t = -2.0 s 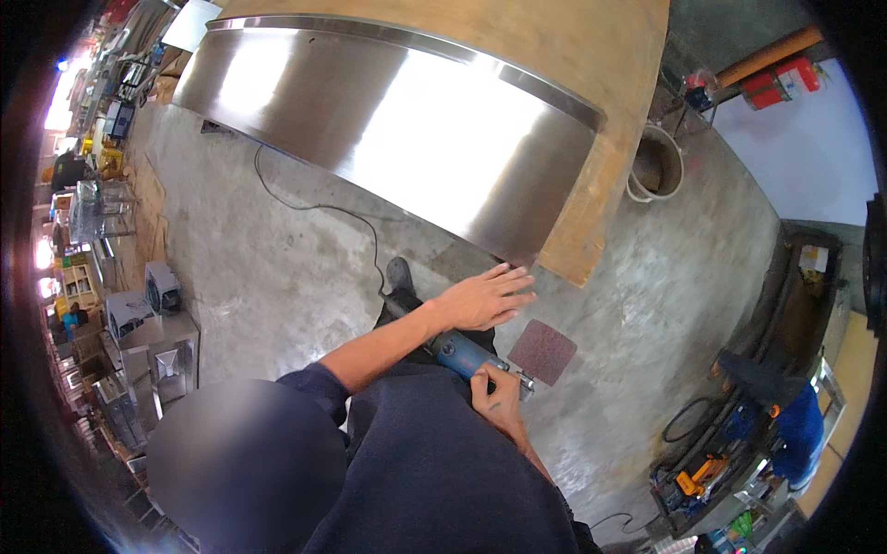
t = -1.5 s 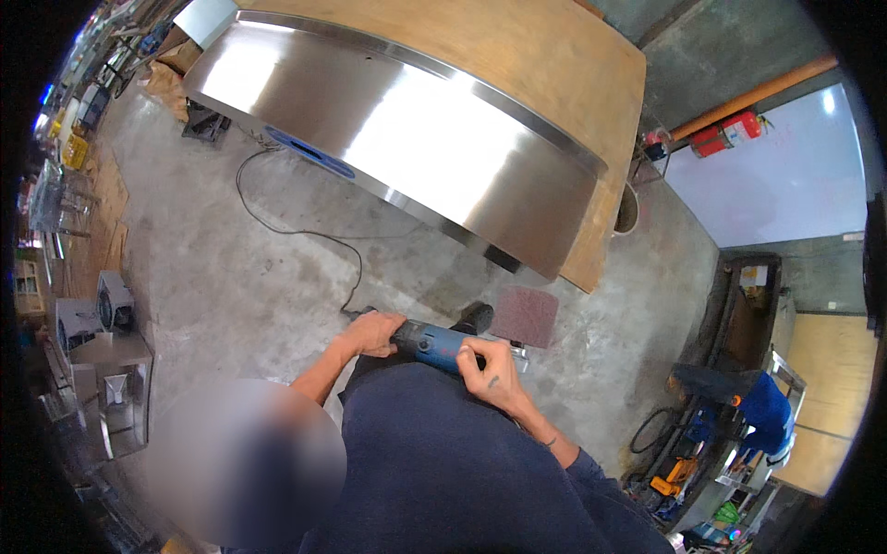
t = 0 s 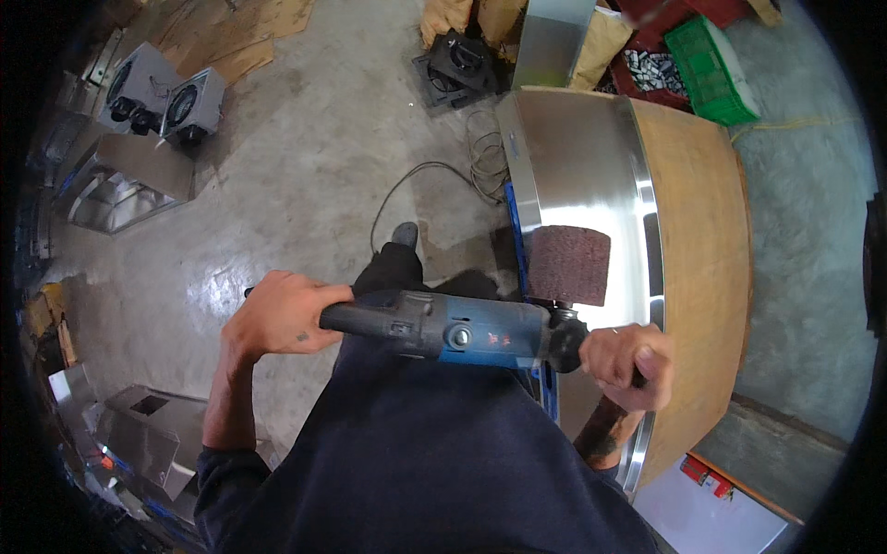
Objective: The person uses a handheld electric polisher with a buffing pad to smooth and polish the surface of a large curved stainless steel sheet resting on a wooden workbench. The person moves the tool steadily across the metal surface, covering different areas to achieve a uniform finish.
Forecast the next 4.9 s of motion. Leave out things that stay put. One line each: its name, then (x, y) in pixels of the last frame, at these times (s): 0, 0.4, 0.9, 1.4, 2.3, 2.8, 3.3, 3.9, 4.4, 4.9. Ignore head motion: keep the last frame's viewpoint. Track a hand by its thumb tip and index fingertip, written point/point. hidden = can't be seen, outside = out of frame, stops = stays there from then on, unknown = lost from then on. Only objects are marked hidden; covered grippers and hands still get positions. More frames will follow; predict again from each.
blue electric polisher with maroon buffing drum: (488, 332) (457, 226) (445, 200) (457, 259) (494, 304) (573, 162) (623, 102) (536, 175) (453, 178) (464, 191)
left hand: (334, 334)/(336, 310) (320, 233)/(332, 209) (307, 198)/(324, 184) (327, 203)/(353, 189) (408, 261)/(424, 249) (498, 131)/(518, 139) (534, 81)/(543, 99) (576, 89)/(605, 100) (525, 81)/(558, 99) (504, 109)/(522, 132)
right hand: (644, 359)/(622, 387) (639, 258)/(613, 301) (612, 241)/(585, 284) (583, 370)/(548, 398) (576, 350)/(544, 376) (659, 189)/(627, 202) (727, 96)/(693, 92) (436, 210)/(423, 214) (398, 195)/(383, 189) (398, 195)/(379, 191)

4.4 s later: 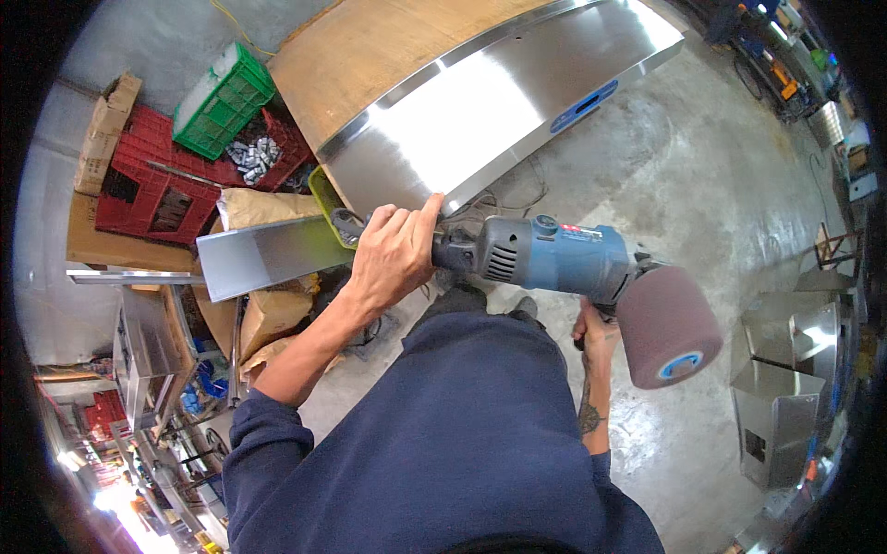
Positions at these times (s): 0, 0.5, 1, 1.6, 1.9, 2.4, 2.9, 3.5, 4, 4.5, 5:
blue electric polisher with maroon buffing drum: (568, 258) (569, 242) (566, 316) (598, 314) (579, 319) (582, 314) (583, 317) (512, 269) (345, 235) (301, 221) (301, 218)
left hand: (419, 242)/(437, 194) (452, 250)/(478, 217) (482, 334)/(490, 313) (496, 347)/(500, 316) (495, 347)/(502, 315) (508, 335)/(506, 303) (506, 336)/(508, 306) (454, 325)/(453, 304) (335, 319)/(328, 325) (275, 292)/(270, 292) (276, 284)/(273, 282)
right hand: (582, 301)/(584, 317) (593, 300)/(596, 319) (618, 324)/(620, 321) (675, 271)/(677, 281) (650, 266)/(652, 290) (664, 253)/(663, 280) (663, 256)/(662, 281) (549, 189)/(561, 211) (319, 182)/(334, 182) (299, 168)/(311, 185) (298, 173)/(310, 185)

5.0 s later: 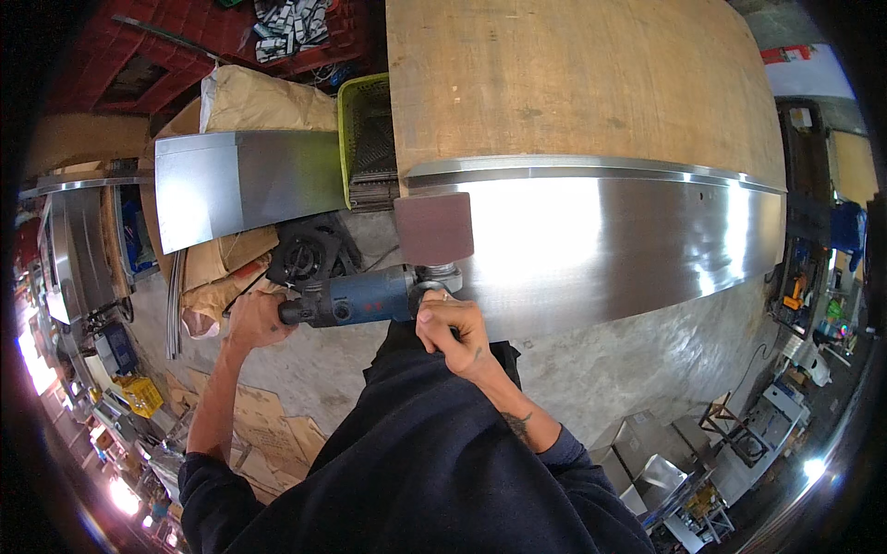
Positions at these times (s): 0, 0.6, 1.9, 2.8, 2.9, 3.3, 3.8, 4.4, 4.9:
blue electric polisher with maroon buffing drum: (367, 298) (369, 292) (563, 277) (668, 258) (674, 256) (694, 248) (720, 249) (746, 246) (760, 238)
left hand: (289, 324)/(282, 311) (291, 318)/(286, 304) (455, 304)/(437, 294) (592, 289)/(577, 280) (601, 286)/(587, 278) (634, 277)/(622, 268) (671, 278)/(660, 268) (711, 265)/(703, 256) (730, 252)/(722, 246)
right hand: (422, 313)/(434, 343) (413, 308)/(428, 339) (638, 270)/(627, 303) (723, 251)/(712, 275) (728, 250)/(718, 273) (738, 246)/(733, 265) (756, 246)/(753, 268) (776, 246)/(773, 264) (785, 239)/(782, 256)

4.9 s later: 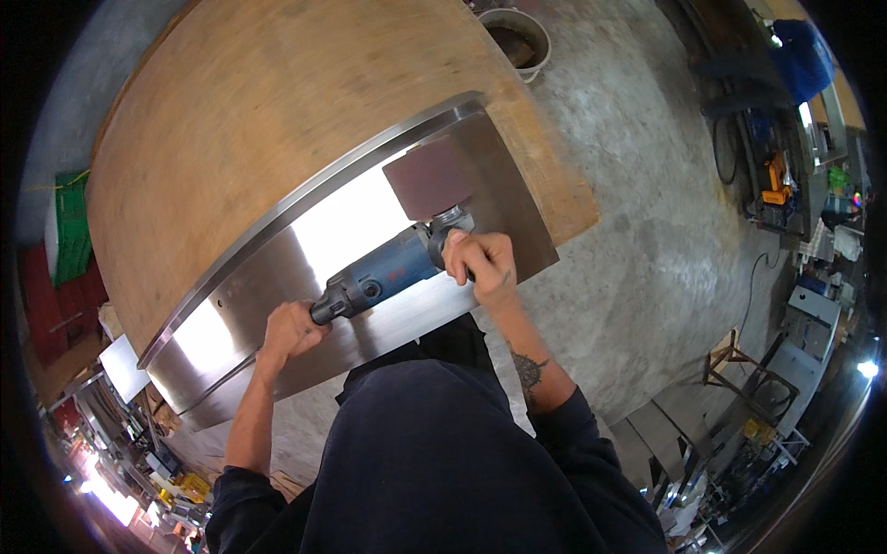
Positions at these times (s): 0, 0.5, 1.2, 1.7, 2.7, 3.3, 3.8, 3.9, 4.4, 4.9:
blue electric polisher with maroon buffing drum: (394, 266) (444, 233) (454, 242) (403, 272) (366, 336) (352, 372) (334, 413) (326, 424) (268, 439) (233, 443)
left hand: (323, 327)/(312, 322) (361, 295)/(346, 294) (370, 301)/(365, 271) (352, 320)/(342, 297) (318, 361)/(308, 351) (311, 382)/(298, 371) (296, 411)/(285, 400) (290, 419)/(280, 409) (251, 432)/(247, 422) (229, 439)/(224, 429)
right hand: (457, 235)/(463, 279) (529, 201)/(531, 239) (540, 207)/(539, 250) (478, 241)/(482, 283) (426, 322)/(433, 357) (410, 357)/(420, 384) (384, 419)/(398, 438) (369, 434)/(384, 451) (285, 459)/(306, 472) (233, 462)/(251, 475)

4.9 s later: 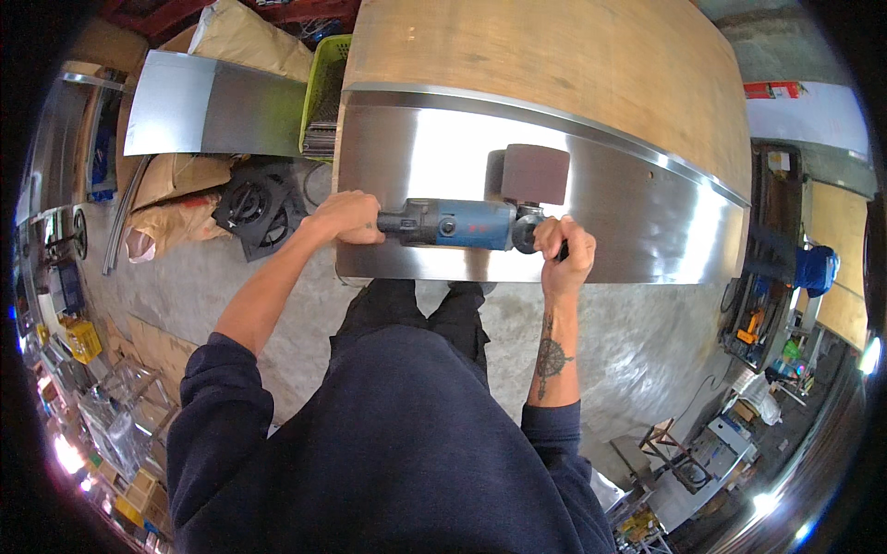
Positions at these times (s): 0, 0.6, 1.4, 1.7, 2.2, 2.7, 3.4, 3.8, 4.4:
blue electric polisher with maroon buffing drum: (473, 224) (358, 221) (279, 230) (284, 229) (332, 221) (420, 222) (553, 236) (607, 238) (658, 249)
left hand: (376, 240)/(362, 227) (284, 243)/(274, 231) (217, 258)/(214, 244) (221, 256)/(219, 242) (252, 244)/(248, 226) (313, 233)/(306, 221) (447, 241)/(430, 230) (514, 240)/(499, 228) (590, 255)/(579, 245)
right hand: (569, 219)/(553, 254) (420, 212)/(412, 251) (291, 221)/(302, 258) (305, 216)/(311, 260) (385, 209)/(378, 253) (503, 215)/(483, 252) (631, 228)/(610, 255) (672, 233)/(653, 254) (704, 247)/(692, 266)

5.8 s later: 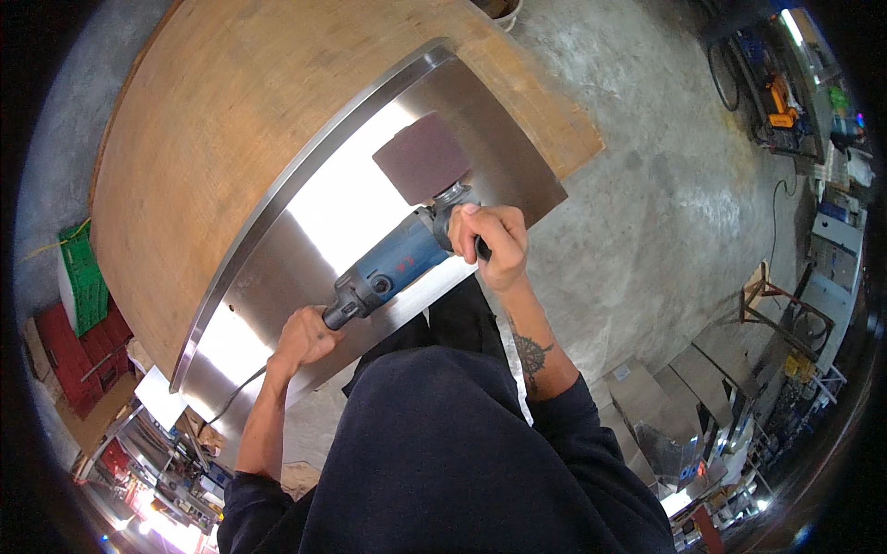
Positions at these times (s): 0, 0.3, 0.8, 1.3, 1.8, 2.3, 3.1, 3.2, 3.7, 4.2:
blue electric polisher with maroon buffing drum: (399, 259) (442, 234) (477, 209) (447, 238) (385, 295) (371, 322) (369, 365) (367, 372) (336, 409) (295, 452)
left hand: (338, 335)/(328, 328) (369, 316)/(353, 316) (404, 294)/(381, 295) (385, 314)/(380, 283) (349, 339)/(344, 324) (343, 361)/(331, 350) (335, 386)/(319, 381) (334, 391)/(315, 387) (314, 420)/(305, 410) (287, 449)/(279, 438)
right hand: (473, 204)/(471, 255) (533, 174)/(524, 221) (581, 144)/(576, 191) (546, 178)/(541, 226) (457, 259)/(458, 298) (433, 291)/(439, 325) (427, 343)/(437, 370) (427, 351)/(437, 377) (384, 417)/(400, 432) (318, 481)/(336, 485)

